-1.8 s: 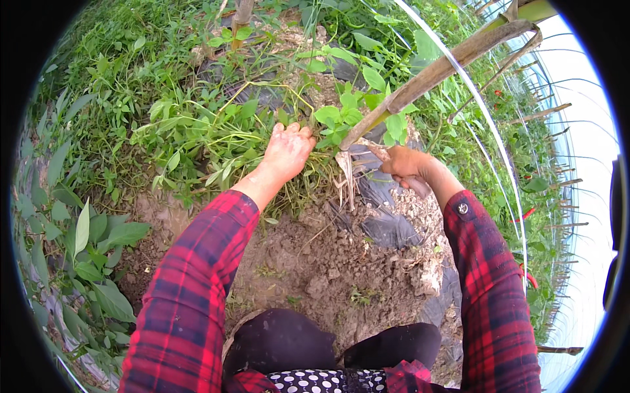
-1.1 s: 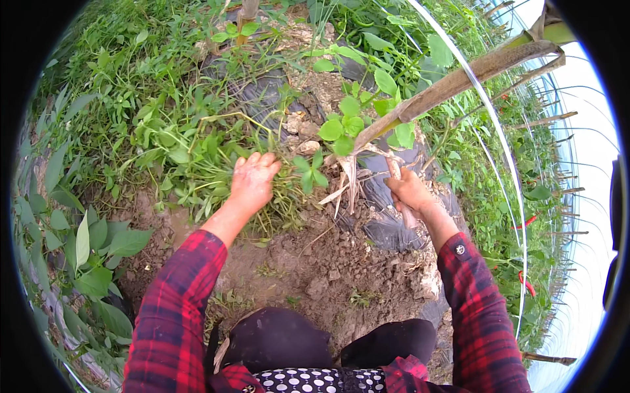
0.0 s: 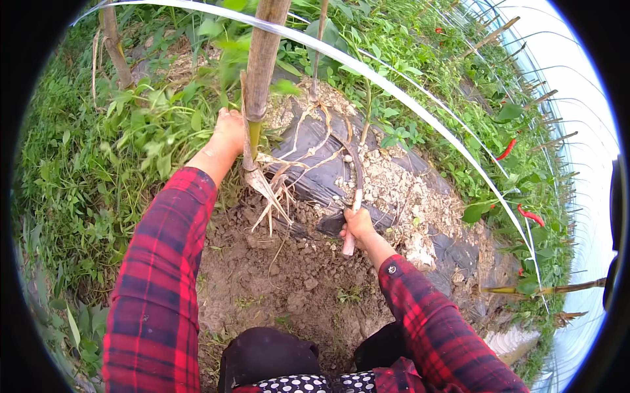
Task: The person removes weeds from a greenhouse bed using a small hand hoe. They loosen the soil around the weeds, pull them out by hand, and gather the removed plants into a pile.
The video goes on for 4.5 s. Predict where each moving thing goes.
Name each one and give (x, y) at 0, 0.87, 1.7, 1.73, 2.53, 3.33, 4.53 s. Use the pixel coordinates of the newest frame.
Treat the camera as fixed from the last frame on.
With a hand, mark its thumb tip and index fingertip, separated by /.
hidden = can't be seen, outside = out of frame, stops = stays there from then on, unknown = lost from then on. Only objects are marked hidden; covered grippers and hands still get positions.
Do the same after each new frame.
small sickle with pale handle: (358, 191) (349, 195) (353, 194) (345, 195) (353, 195) (355, 196) (346, 196)
bundle of leafy green weeds: (182, 128) (143, 283) (185, 244) (178, 252) (163, 236) (163, 243) (179, 257)
left hand: (244, 136)/(241, 127) (137, 284)/(128, 261) (191, 233)/(182, 228) (191, 247)/(179, 244) (158, 221)/(136, 193) (149, 226)/(143, 231) (157, 237)/(160, 234)
right hand: (344, 210)/(347, 218) (349, 215)/(356, 217) (356, 213)/(364, 214) (352, 213)/(361, 215) (354, 215)/(362, 215) (355, 215)/(364, 214) (348, 216)/(357, 215)

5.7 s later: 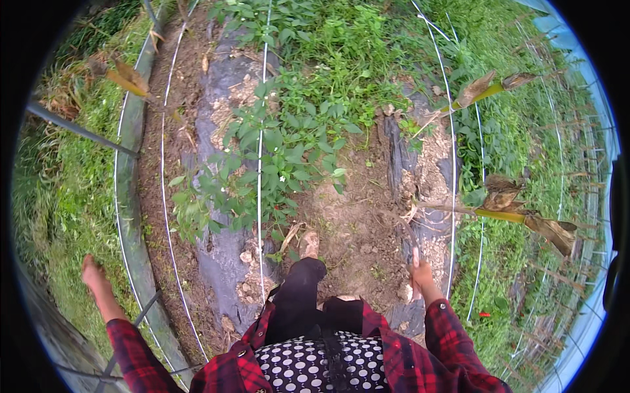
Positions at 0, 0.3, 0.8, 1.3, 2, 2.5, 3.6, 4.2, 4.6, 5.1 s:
small sickle with pale handle: (415, 251) (399, 198) (397, 141) (342, 164) (335, 166) (329, 168) (330, 166) (336, 168) stops
small broad-leaved weed: (409, 128) (409, 128) (409, 128) (409, 128) (420, 145) (368, 144) hidden hidden hidden hidden
tangled bunch of long-stemmed weeds: (340, 93) (340, 93) (340, 93) (340, 93) (340, 93) (340, 93) (331, 115) (369, 97) (312, 115) (350, 81)
left hand: (89, 249)/(89, 248) (200, 156)/(199, 152) (307, 95)/(307, 95) (396, 127)/(396, 130) (410, 137)/(414, 142) (376, 145)/(373, 149) (304, 126)/(300, 124) (387, 106)/(398, 103) (298, 113)/(293, 114) (349, 82)/(352, 77)
right hand: (413, 267)/(415, 269) (399, 222)/(401, 222) (391, 159)/(391, 160) (343, 166)/(346, 162) (340, 187)/(341, 184) (337, 181)/(342, 178) (340, 178)/(345, 178) (342, 175)/(346, 177) stops

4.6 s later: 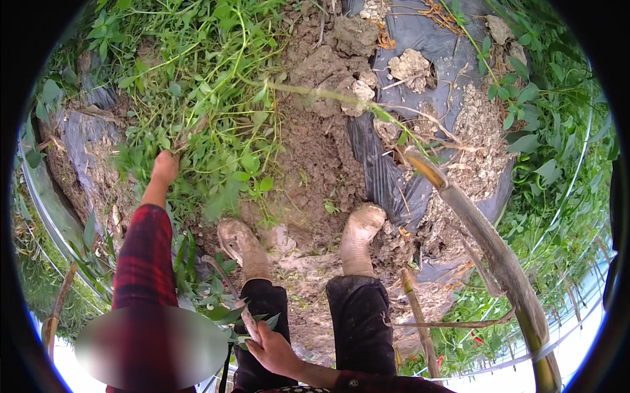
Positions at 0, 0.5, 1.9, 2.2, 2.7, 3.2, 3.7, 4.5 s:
small sickle with pale handle: (240, 304) (244, 302) (321, 50) (330, 113) (314, 36) (311, 52) (322, 134) (315, 126)
tangled bunch of long-stemmed weeds: (202, 138) (181, 110) (244, 65) (237, 78) (240, 51) (223, 49) (210, 89) (216, 106)
left hand: (181, 147)/(178, 146) (174, 127)/(174, 106) (271, 42)/(283, 26) (262, 59)/(284, 40) (260, 39)/(264, 15) (242, 55)/(245, 50) (250, 117)/(276, 93) (248, 94)/(247, 94)
right hand: (248, 339)/(259, 329) (246, 334)/(256, 328) (327, 93)/(339, 90) (331, 157)/(341, 153) (311, 81)/(324, 77) (315, 103)/(328, 99) (317, 187)/(328, 181) (314, 172)/(320, 168)

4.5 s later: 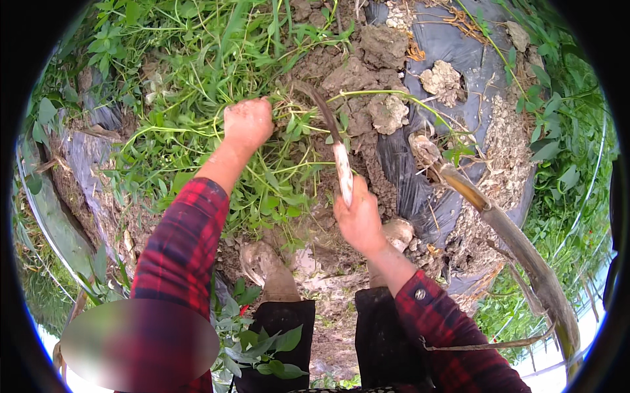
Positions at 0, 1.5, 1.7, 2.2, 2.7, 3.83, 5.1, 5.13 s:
small sickle with pale handle: (339, 145) (344, 149) (349, 158) (329, 118) (334, 177) (350, 197) (376, 209) (377, 208)
tangled bunch of long-stemmed weeds: (226, 128) (214, 132) (233, 140) (223, 141) (216, 148) (215, 177) (231, 200) (231, 200)
left hand: (260, 112)/(258, 112) (253, 148)/(235, 149) (312, 147)/(269, 126) (253, 143)/(250, 142) (236, 178)/(237, 170) (282, 193)/(269, 152) (308, 204)/(289, 182) (308, 203)/(290, 182)
right hand: (340, 195)/(347, 190) (349, 197)/(359, 189) (354, 204)/(366, 192) (332, 169)/(339, 163) (352, 218)/(357, 209) (361, 234)/(368, 222) (399, 235)/(402, 226) (399, 236)/(402, 227)

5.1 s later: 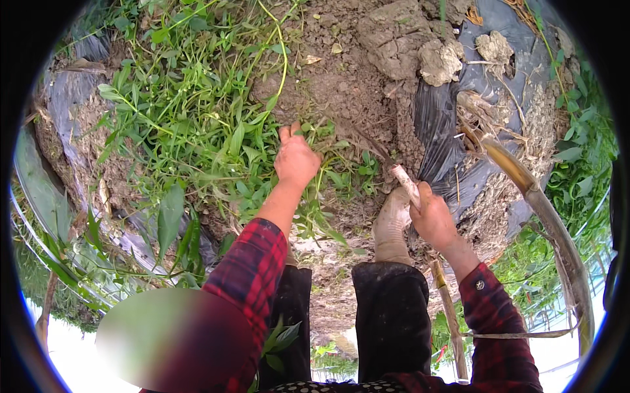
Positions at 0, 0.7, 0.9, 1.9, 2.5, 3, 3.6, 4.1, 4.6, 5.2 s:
small sickle with pale handle: (396, 168) (386, 156) (389, 152) (319, 140) (343, 154) (284, 100) (310, 157) (273, 128) (332, 189) (347, 170)
tangled bunch of long-stemmed weeds: (226, 142) (234, 147) (228, 148) (178, 149) (185, 117) (179, 119) (179, 153) (186, 137) (188, 159) (194, 149)
left hand: (316, 153)/(297, 128) (319, 153)/(303, 145) (308, 158)/(296, 149) (212, 190)/(220, 176) (235, 121)/(228, 96) (221, 123)/(216, 113) (234, 204)/(230, 188) (242, 162)/(228, 151) (249, 227)/(243, 210) (267, 197)/(269, 160)
right hand: (416, 203)/(422, 193) (395, 196)/(401, 188) (396, 194)/(402, 184) (346, 178)/(351, 169) (358, 189)/(364, 180) (306, 140)/(309, 132) (335, 199)/(338, 188) (307, 166)/(309, 156) (362, 218)/(363, 205) (364, 207)/(368, 195)

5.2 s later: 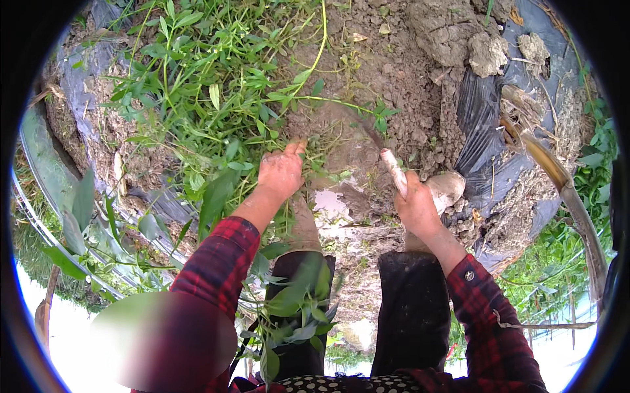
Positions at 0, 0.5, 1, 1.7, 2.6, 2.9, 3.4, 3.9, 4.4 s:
small sickle with pale handle: (385, 153) (327, 124) (372, 181) (385, 174) (419, 146) (416, 141) (425, 137) (405, 83) outside
tangled bunch of long-stemmed weeds: (222, 123) (223, 122) (227, 136) (220, 127) (174, 131) (121, 90) (268, 90) (244, 75) (247, 69)
left hand: (297, 177)/(301, 138) (297, 175)/(296, 156) (284, 203)/(288, 188) (275, 189)/(272, 147) (147, 135)/(133, 129) (97, 122)/(86, 101) (303, 100)/(312, 72) (278, 44)/(239, 14) (286, 41)/(261, 36)
right hand: (401, 193)/(405, 181) (368, 146)/(368, 137) (401, 205)/(402, 192) (414, 205)/(414, 192) (430, 188)/(430, 179) (424, 183)/(428, 174) (426, 181)/(432, 175) (415, 131)/(422, 127) (357, 12)/(360, 7)

